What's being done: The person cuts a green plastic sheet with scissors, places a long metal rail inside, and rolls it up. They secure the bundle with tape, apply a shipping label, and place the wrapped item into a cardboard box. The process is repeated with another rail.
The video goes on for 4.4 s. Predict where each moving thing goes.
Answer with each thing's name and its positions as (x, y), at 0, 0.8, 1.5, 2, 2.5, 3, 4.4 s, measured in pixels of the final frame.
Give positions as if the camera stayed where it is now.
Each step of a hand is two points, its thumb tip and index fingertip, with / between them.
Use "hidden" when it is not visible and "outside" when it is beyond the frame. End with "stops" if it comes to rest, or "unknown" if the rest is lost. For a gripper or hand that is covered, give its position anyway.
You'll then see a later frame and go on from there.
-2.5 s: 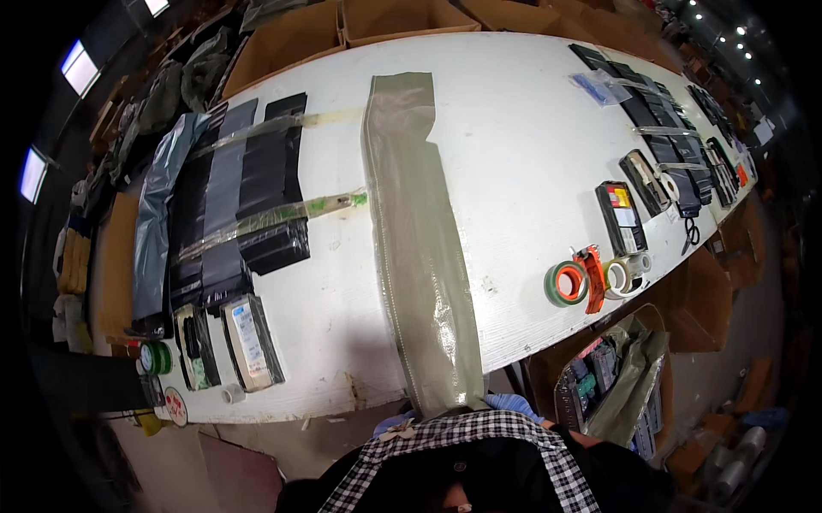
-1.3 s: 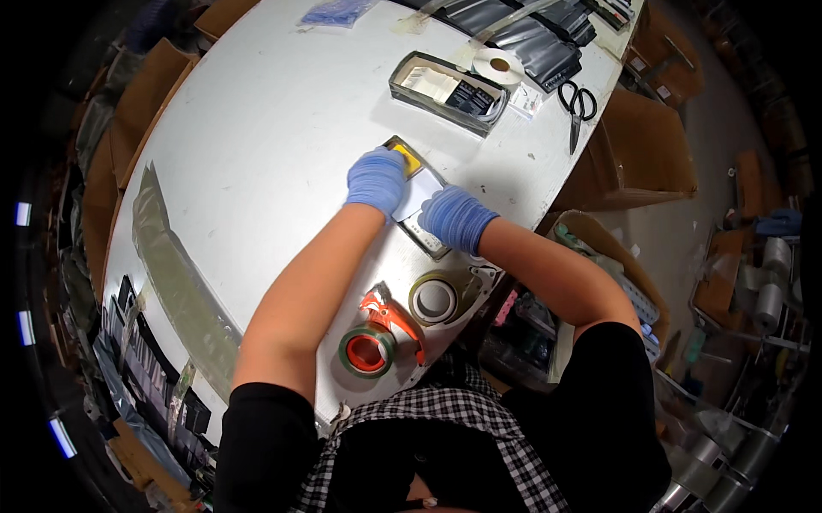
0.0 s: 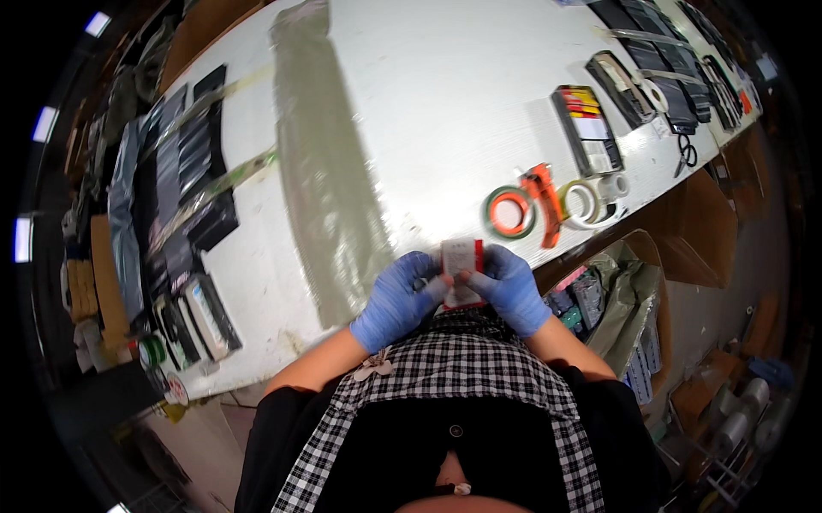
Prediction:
long green woven plastic bag package: (321, 167) (297, 179) (323, 169) (341, 174) (322, 186) (322, 148) (363, 319)
left hand: (444, 283)/(439, 255) (347, 314)/(345, 310) (361, 298)/(355, 289) (361, 302)/(365, 295) (340, 278)/(338, 266) (304, 218)/(307, 212) (407, 398)/(408, 396)
right hand: (465, 272)/(469, 255) (337, 244)/(337, 221) (360, 257)/(360, 242) (356, 248)/(361, 237) (443, 266)/(438, 264) (397, 185)/(401, 190) (512, 207)/(554, 196)

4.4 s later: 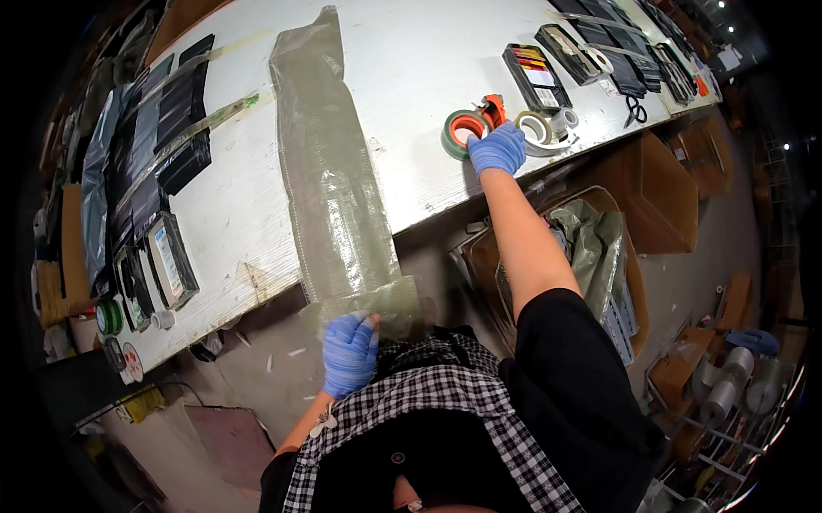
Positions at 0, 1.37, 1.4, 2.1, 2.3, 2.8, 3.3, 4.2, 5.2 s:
long green woven plastic bag package: (331, 186) (330, 183) (331, 183) (352, 194) (364, 183) (375, 169) (367, 180) (345, 165) (356, 187)
orange tape dispenser with green tape: (474, 128) (360, 319) (373, 315) (448, 261) (443, 259) (395, 286) (347, 316) (392, 315) (415, 314)
left hand: (375, 326)/(375, 320) (337, 319)/(341, 316) (334, 316)/(338, 316) (365, 296)/(367, 294) (342, 273)/(372, 250) (387, 242)/(445, 222) (383, 255)/(434, 238) (388, 256)/(418, 236) (385, 257)/(425, 231)
right hand: (472, 138)/(510, 130) (407, 315)/(387, 293) (418, 308)/(398, 289) (443, 265)/(450, 252) (421, 273)/(425, 264) (380, 277)/(392, 267) (314, 344)/(335, 295) (400, 317)/(412, 252) (459, 282)/(437, 275)

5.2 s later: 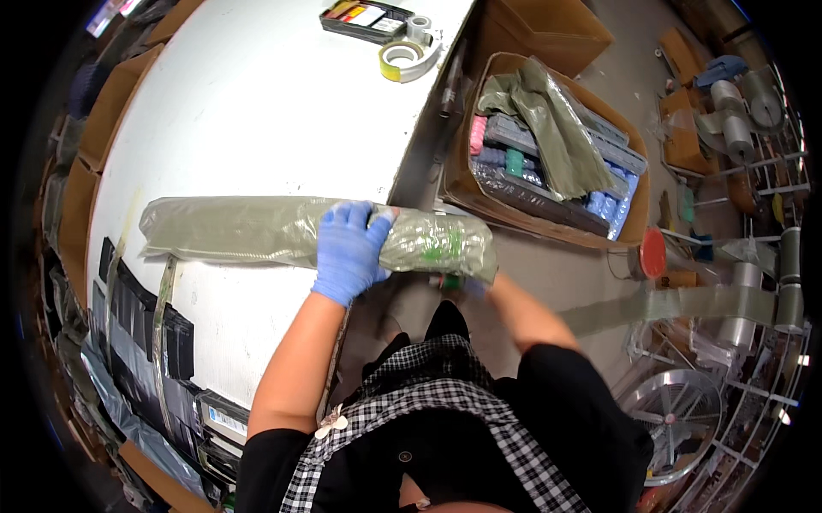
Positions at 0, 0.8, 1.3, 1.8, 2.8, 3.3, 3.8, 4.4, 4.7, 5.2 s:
long green woven plastic bag package: (308, 233) (307, 226) (307, 220) (308, 245) (302, 240) (200, 300) (281, 255) (261, 245) (265, 265) (277, 265)
orange tape dispenser with green tape: (450, 281) (535, 247) (487, 308) (443, 151) (322, 115) stops
left hand: (383, 262)/(391, 212) (379, 253)/(386, 199) (380, 247)/(388, 196) (405, 281)/(406, 253) (176, 263)/(181, 254) (305, 384)/(290, 369) (356, 362)/(333, 360) (329, 318)/(324, 308) (366, 342)/(360, 338) (347, 339)/(354, 336)
right hand: (458, 222)/(436, 234) (602, 213)/(513, 191) (511, 326)/(476, 260) (424, 168)/(432, 140) (498, 181)/(477, 192) (174, 182)/(168, 176) (414, 215)/(389, 200) (364, 241)/(356, 243) (399, 261)/(390, 249) (366, 251)/(375, 253)

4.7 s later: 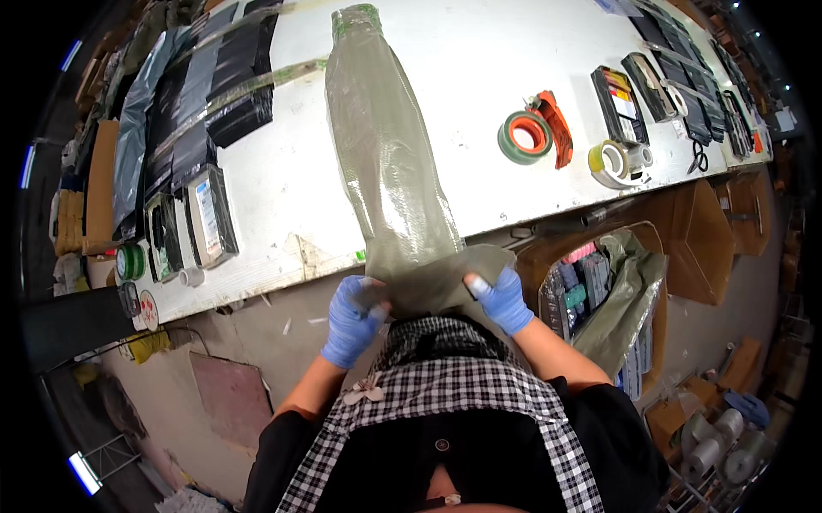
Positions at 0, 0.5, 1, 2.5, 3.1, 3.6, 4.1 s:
long green woven plastic bag package: (388, 160) (386, 166) (387, 178) (396, 192) (384, 179) (398, 175) (396, 178)
white tape dispenser with yellowish tape: (615, 164) (615, 164) (615, 164) (615, 164) (615, 164) (609, 163) (601, 222)
left hand: (377, 288)/(375, 280) (361, 266)/(365, 269) (348, 283)/(344, 269) (378, 338)/(374, 337) (371, 293)/(367, 290) (415, 308)/(416, 304) (418, 310)/(419, 303)
right hand: (465, 275)/(467, 259) (447, 237)/(448, 244) (481, 244)/(492, 238) (475, 318)/(481, 308) (444, 276)/(448, 278) (606, 164)/(618, 202) (604, 223)/(610, 217)

